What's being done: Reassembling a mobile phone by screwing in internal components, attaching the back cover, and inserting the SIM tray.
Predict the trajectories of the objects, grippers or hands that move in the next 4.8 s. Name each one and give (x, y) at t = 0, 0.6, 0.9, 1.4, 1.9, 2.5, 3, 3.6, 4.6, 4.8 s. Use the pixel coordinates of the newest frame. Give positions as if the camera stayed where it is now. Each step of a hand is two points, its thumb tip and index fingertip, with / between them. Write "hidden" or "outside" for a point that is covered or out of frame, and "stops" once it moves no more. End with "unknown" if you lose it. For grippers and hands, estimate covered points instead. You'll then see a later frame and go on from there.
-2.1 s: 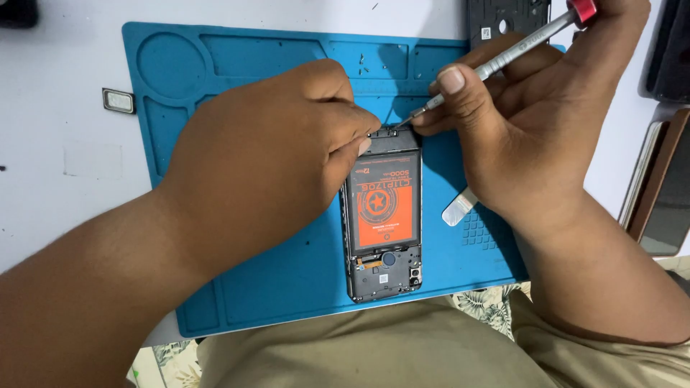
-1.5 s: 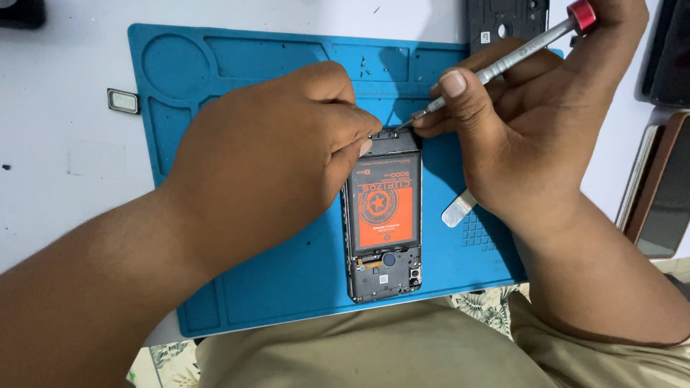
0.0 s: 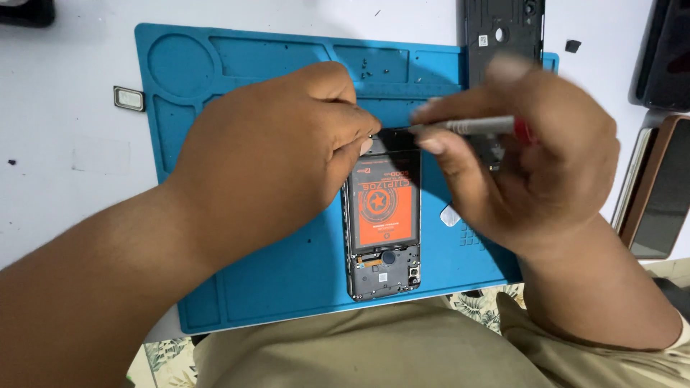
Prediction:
silver precision screwdriver with red cap: (469, 126) (458, 128) (448, 128) (535, 70) (610, 20) (588, 50) (568, 68) (557, 68) (583, 85) (563, 95)
left hand: (362, 141)/(351, 160) (356, 136)/(346, 165) (355, 140)/(351, 154) (357, 146)/(374, 133) (362, 153)/(373, 131) (370, 147)/(378, 133) (373, 145)/(374, 133) (373, 143)/(374, 134) (408, 170)/(413, 149) (413, 170)/(417, 144)
right hand: (428, 147)/(498, 69) (411, 149)/(470, 98) (422, 143)/(451, 95) (403, 146)/(436, 90) outside/(608, 35) (638, 16)/(586, 66) (543, 80)/(535, 89) (524, 103)/(516, 110) (556, 89)/(522, 88) (531, 99)/(495, 100)

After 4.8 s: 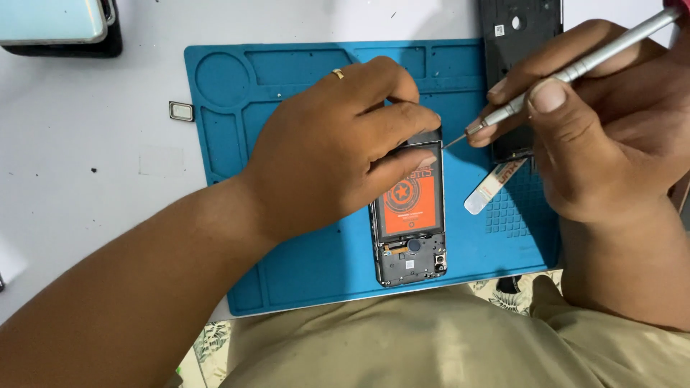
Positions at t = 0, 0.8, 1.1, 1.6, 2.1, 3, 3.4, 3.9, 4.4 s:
silver precision screwdriver with red cap: (569, 73) (562, 75) (564, 86) (567, 89) (597, 80) (548, 83) (543, 87) stops
left hand: (429, 156)/(431, 131) (429, 151)/(428, 145) (428, 152)/(425, 142) (430, 150)/(426, 141) (410, 138)/(413, 123) (391, 130)/(392, 134) stops
right hand: (536, 80)/(505, 84) (522, 86)/(641, 6) (509, 88)/outside (504, 96)/(650, 10) (530, 79)/(633, 3) (497, 89)/(605, 33) (494, 95)/(592, 33) (493, 99)/(591, 35) (494, 96)/(586, 35)

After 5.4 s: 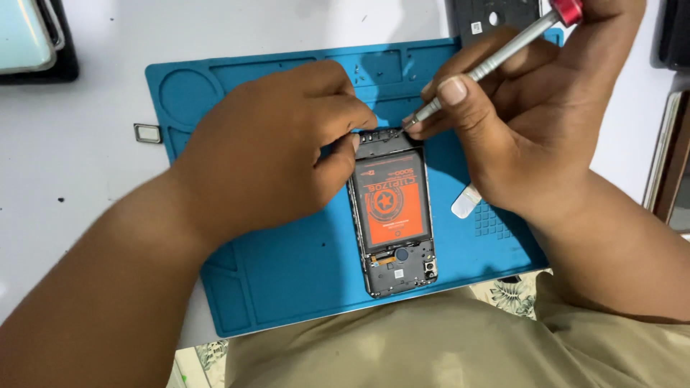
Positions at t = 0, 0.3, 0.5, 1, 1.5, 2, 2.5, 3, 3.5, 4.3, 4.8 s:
silver precision screwdriver with red cap: (487, 67) (461, 63) (457, 63) (456, 62) (456, 61) (455, 91) (425, 131) (430, 126) (427, 130) (415, 131) (425, 125)
left hand: (351, 143)/(367, 130) (348, 141)/(356, 146) (348, 141)/(356, 147) (348, 142)/(356, 144) (346, 142)/(354, 144) (347, 142)/(356, 144) (346, 142)/(354, 143) (344, 141)/(352, 143) (346, 141)/(347, 147) (346, 142)/(342, 146) (350, 143)/(358, 137)
right hand: (445, 76)/outside (416, 67)/outside (413, 68)/outside (413, 64)/outside (414, 63)/outside (409, 110)/(510, 20) (410, 151)/(444, 99) (405, 140)/(455, 89) (405, 145)/(436, 102) (402, 144)/(426, 95) (387, 145)/(431, 104)

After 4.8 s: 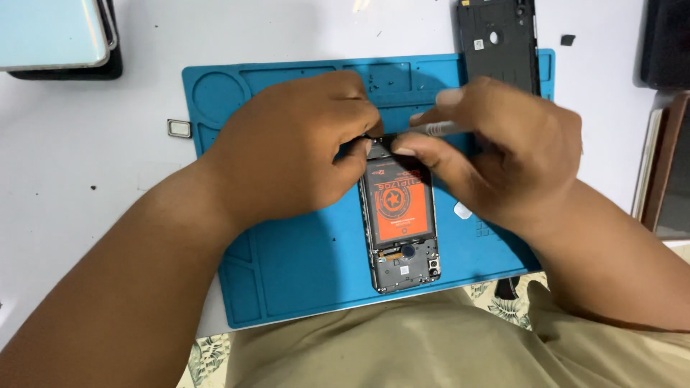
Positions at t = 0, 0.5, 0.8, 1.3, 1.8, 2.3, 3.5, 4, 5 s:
silver precision screwdriver with red cap: (436, 128) (608, 28) (603, 23) (634, 31) (569, 70) (573, 66) (507, 72) (505, 75) (506, 97)
left hand: (366, 144)/(372, 139) (368, 145)/(376, 140) (366, 145)/(377, 135) (365, 148)/(374, 131) (368, 147)/(377, 129) (369, 144)/(380, 134) (392, 156)/(396, 136) (393, 151)/(394, 141) (384, 150)/(372, 161)
right hand: (400, 146)/(442, 109) outside (589, 26)/(580, 43) (626, 52)/(598, 66) (541, 100)/(569, 22) (556, 92)/(538, 86) (475, 82)/(554, 18) (475, 84)/(552, 19) (467, 113)/(562, 35)

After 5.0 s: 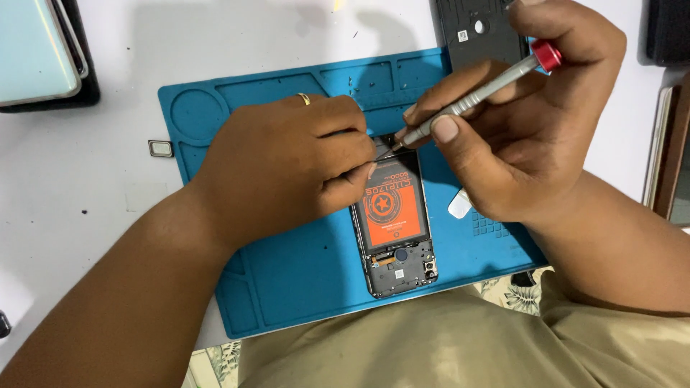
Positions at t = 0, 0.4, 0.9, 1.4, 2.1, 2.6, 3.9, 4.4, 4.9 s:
silver precision screwdriver with red cap: (469, 101) (465, 110) (465, 110) (467, 107) (525, 64) (500, 71) (495, 84) (449, 135) (460, 132)
left hand: (362, 156)/(350, 168) (364, 159)/(353, 167) (366, 157)/(357, 163) (367, 157)/(357, 161) (360, 159)/(366, 147) (360, 157)/(369, 142) stops
right hand: (435, 118)/(516, 34) (432, 130)/(509, 53) (432, 129)/(511, 53) (434, 122)/(517, 49) (490, 70)/outside (467, 79)/outside (455, 99)/(527, 25) (445, 148)/(467, 113) (454, 146)/(456, 107)

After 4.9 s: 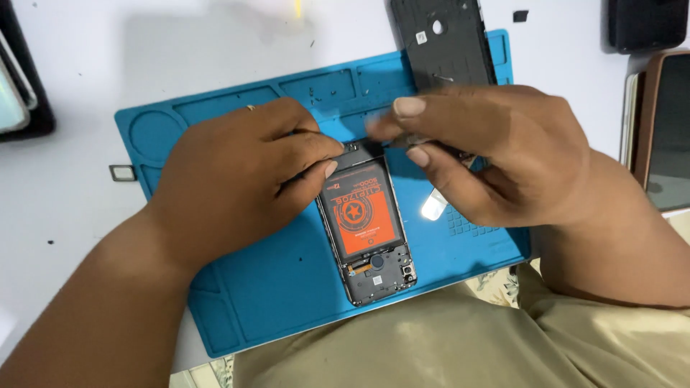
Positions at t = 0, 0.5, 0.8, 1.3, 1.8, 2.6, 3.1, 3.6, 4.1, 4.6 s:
silver precision screwdriver with red cap: (413, 140) (417, 136) (420, 133) (431, 112) (441, 92) (515, 18) (525, 12) (506, 36) (367, 109) (358, 117)
left hand: (326, 166)/(336, 149) (327, 165)/(337, 147) (326, 166)/(339, 148) (327, 165)/(340, 150) (328, 166)/(335, 146) (327, 164)/(335, 144) (327, 165)/(335, 145) (306, 155)/(321, 140) (297, 158)/(310, 162) (295, 159)/(294, 178)
right hand: (411, 153)/(405, 116) (409, 157)/(407, 114) (409, 153)/(407, 104) (401, 157)/(406, 124) (420, 120)/(444, 23) (507, 18)/(494, 59) (512, 14)/(492, 46) (496, 33)/outside (354, 119)/(383, 38) (343, 125)/(365, 52)

